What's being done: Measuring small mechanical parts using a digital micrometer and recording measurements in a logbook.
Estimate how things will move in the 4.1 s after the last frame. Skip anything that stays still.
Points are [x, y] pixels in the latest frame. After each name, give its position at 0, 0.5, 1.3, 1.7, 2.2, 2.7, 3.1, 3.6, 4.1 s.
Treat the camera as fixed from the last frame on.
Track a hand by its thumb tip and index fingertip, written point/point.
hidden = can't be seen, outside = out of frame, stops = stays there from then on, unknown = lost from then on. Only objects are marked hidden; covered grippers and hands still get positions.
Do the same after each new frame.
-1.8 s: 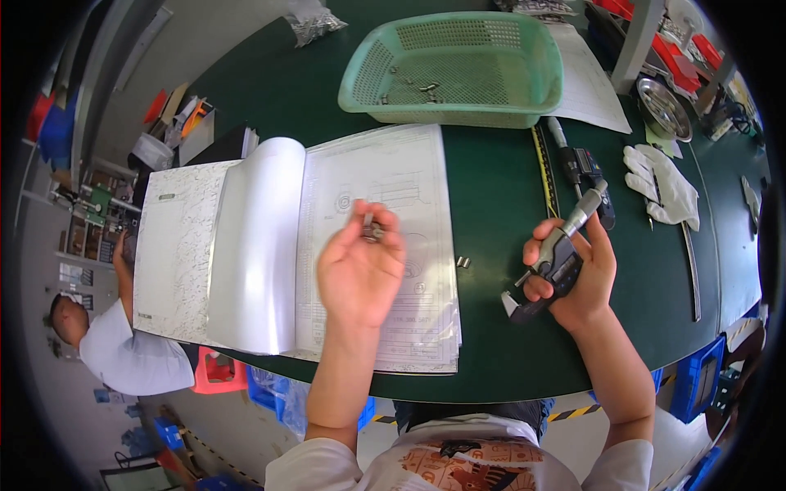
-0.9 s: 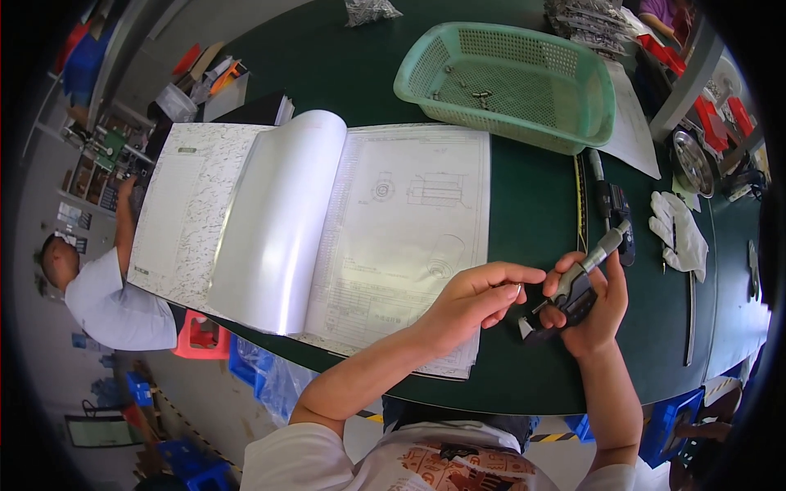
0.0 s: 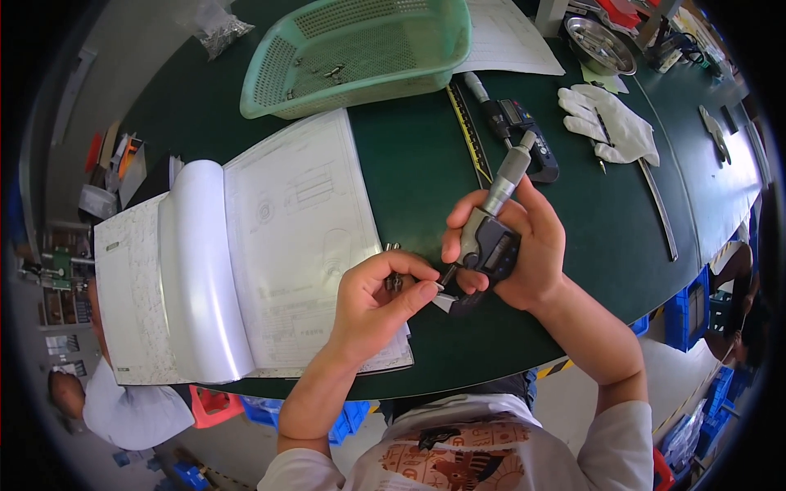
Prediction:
small cylindrical metal part: [438, 286] [432, 287] [439, 289] [440, 289] [411, 257] [382, 227] stops
small cylindrical metal part: hidden hidden hidden hidden hidden [368, 246] [389, 255] [419, 269] [435, 289]
left hand: [435, 288]/[431, 275] [426, 288]/[425, 275] [432, 288]/[427, 273] [438, 290]/[433, 275] [397, 241]/[397, 237] [376, 253]/[379, 220] [389, 245]/[402, 232] [412, 268]/[415, 257] [432, 289]/[433, 278]

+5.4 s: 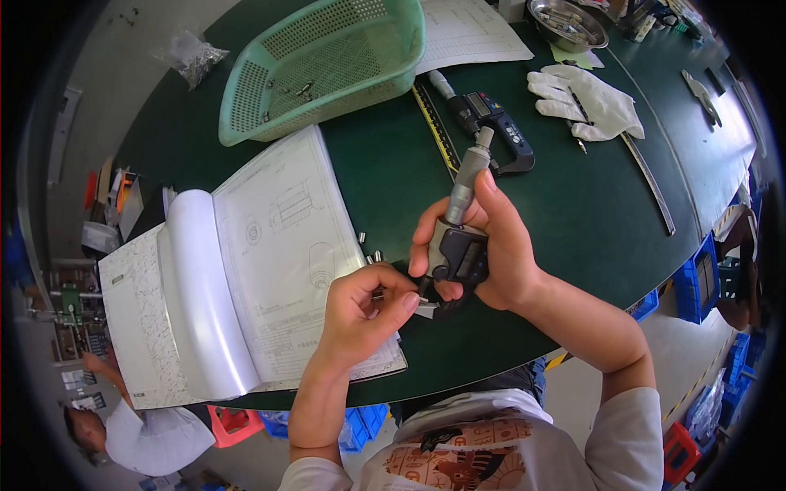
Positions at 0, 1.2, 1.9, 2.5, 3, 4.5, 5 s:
small cylindrical metal part: [422, 298] [377, 270] hidden hidden hidden hidden hidden
small cylindrical metal part: hidden [317, 260] [369, 286] [413, 292] [417, 297] [411, 293] [403, 285]
left hand: [413, 296]/[410, 294] [323, 269]/[332, 230] [398, 280]/[404, 268] [410, 293]/[408, 282] [414, 301]/[412, 289] [408, 295]/[402, 288] [402, 292]/[404, 270]
right hand: [490, 167]/[424, 237] [490, 165]/[420, 230] [503, 165]/[431, 230] [498, 164]/[432, 222] [492, 165]/[426, 229] [487, 167]/[418, 235] [500, 158]/[429, 224]

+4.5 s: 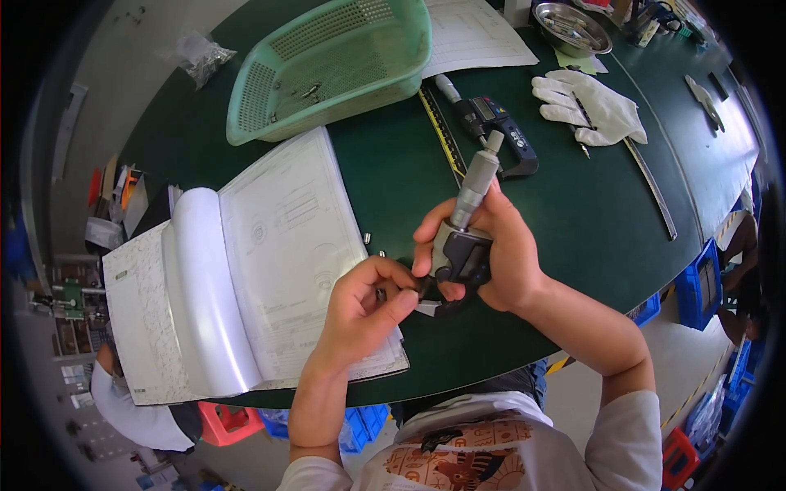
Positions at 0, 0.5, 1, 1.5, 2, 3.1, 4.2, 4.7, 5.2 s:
grey digital micrometer: [461, 248] [471, 241] [470, 246] [469, 245] [486, 236] [475, 245] stops
left hand: [413, 295]/[407, 288] [407, 292]/[410, 270] [414, 307]/[409, 293] [418, 306]/[415, 292] [426, 296]/[423, 285] [422, 307]/[422, 293] stops
right hand: [493, 170]/[424, 236] [506, 162]/[435, 225] [505, 166]/[435, 231] [509, 161]/[434, 234] [527, 166]/[458, 224] [513, 165]/[434, 227] [517, 164]/[435, 225] [512, 168]/[432, 229] [509, 165]/[428, 232]

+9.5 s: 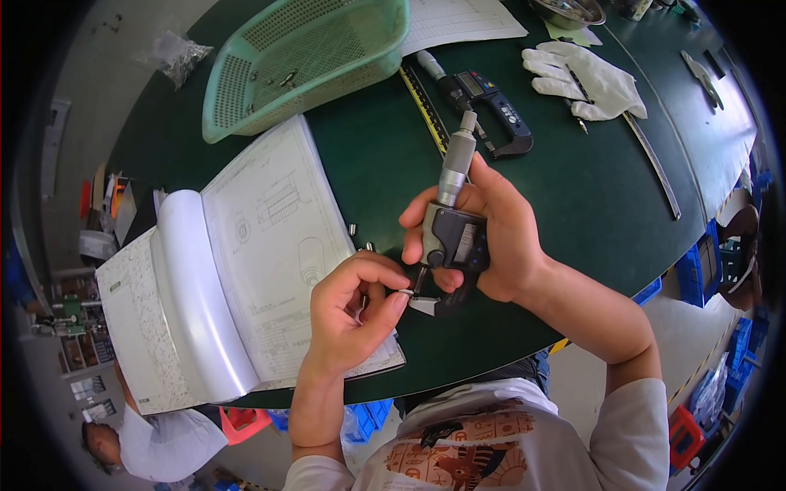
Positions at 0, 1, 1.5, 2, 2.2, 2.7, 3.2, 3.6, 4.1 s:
grey digital micrometer: [453, 233] [451, 236] [452, 233] [460, 209] [464, 210] [455, 223] [457, 216] [553, 161] [595, 178]
green plastic basket: [306, 63] [306, 63] [306, 63] [306, 63] [306, 63] [306, 63] [306, 63] [306, 63] [208, 96]
small cylindrical metal part: [405, 291] [393, 286] [385, 270] hidden hidden hidden [366, 220] stops
left hand: [404, 297]/[399, 285] [393, 294]/[388, 279] [389, 278]/[376, 265] [368, 212]/[354, 208] [358, 201]/[351, 192] [371, 209]/[358, 207] [329, 197]/[354, 181] [339, 78]/[322, 67] [248, 103]/[242, 105]
right hand: [479, 148]/[415, 220] [467, 152]/[412, 222] [416, 282]/[411, 256] [469, 183]/[434, 178] [462, 190]/[432, 183] [455, 188]/[425, 187] [460, 178]/[427, 177] [543, 124]/[527, 112] [567, 137]/[586, 147]

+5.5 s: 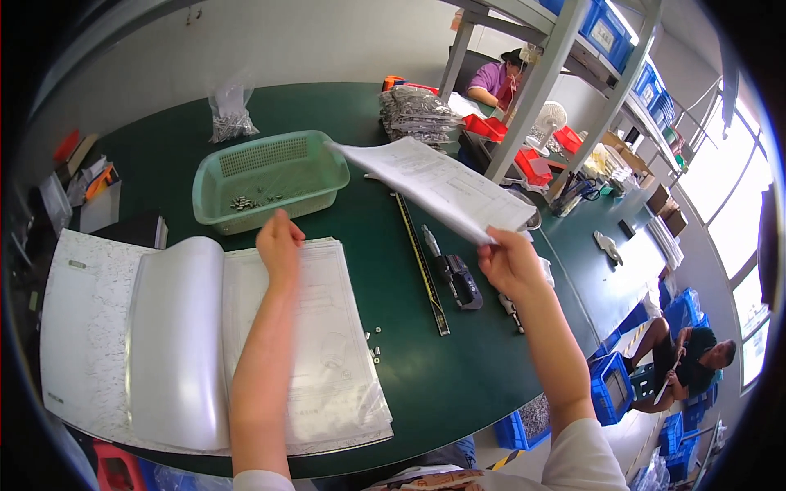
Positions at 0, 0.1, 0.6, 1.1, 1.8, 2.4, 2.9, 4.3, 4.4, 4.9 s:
stack of paper log sheets: [440, 187] [415, 240] [403, 359] [399, 369] [386, 366] [390, 367] [383, 370] [394, 370] [395, 368] [386, 363]
left hand: [277, 208]/[288, 230] [235, 193]/[254, 206] [303, 293]/[291, 312] [318, 311]/[315, 311] [312, 317]/[307, 300] [310, 322]/[313, 316] [309, 317]/[310, 315] [310, 331]/[304, 297] [311, 331]/[304, 295] [275, 323]/[265, 283]
right hand: [490, 230]/[480, 223] [501, 274]/[487, 259] [500, 325]/[494, 310] [410, 308]/[406, 285] [497, 298]/[487, 290] [511, 295]/[497, 285] [486, 303]/[472, 290] [511, 282]/[496, 278] [521, 280]/[508, 276] [560, 271]/[554, 266]

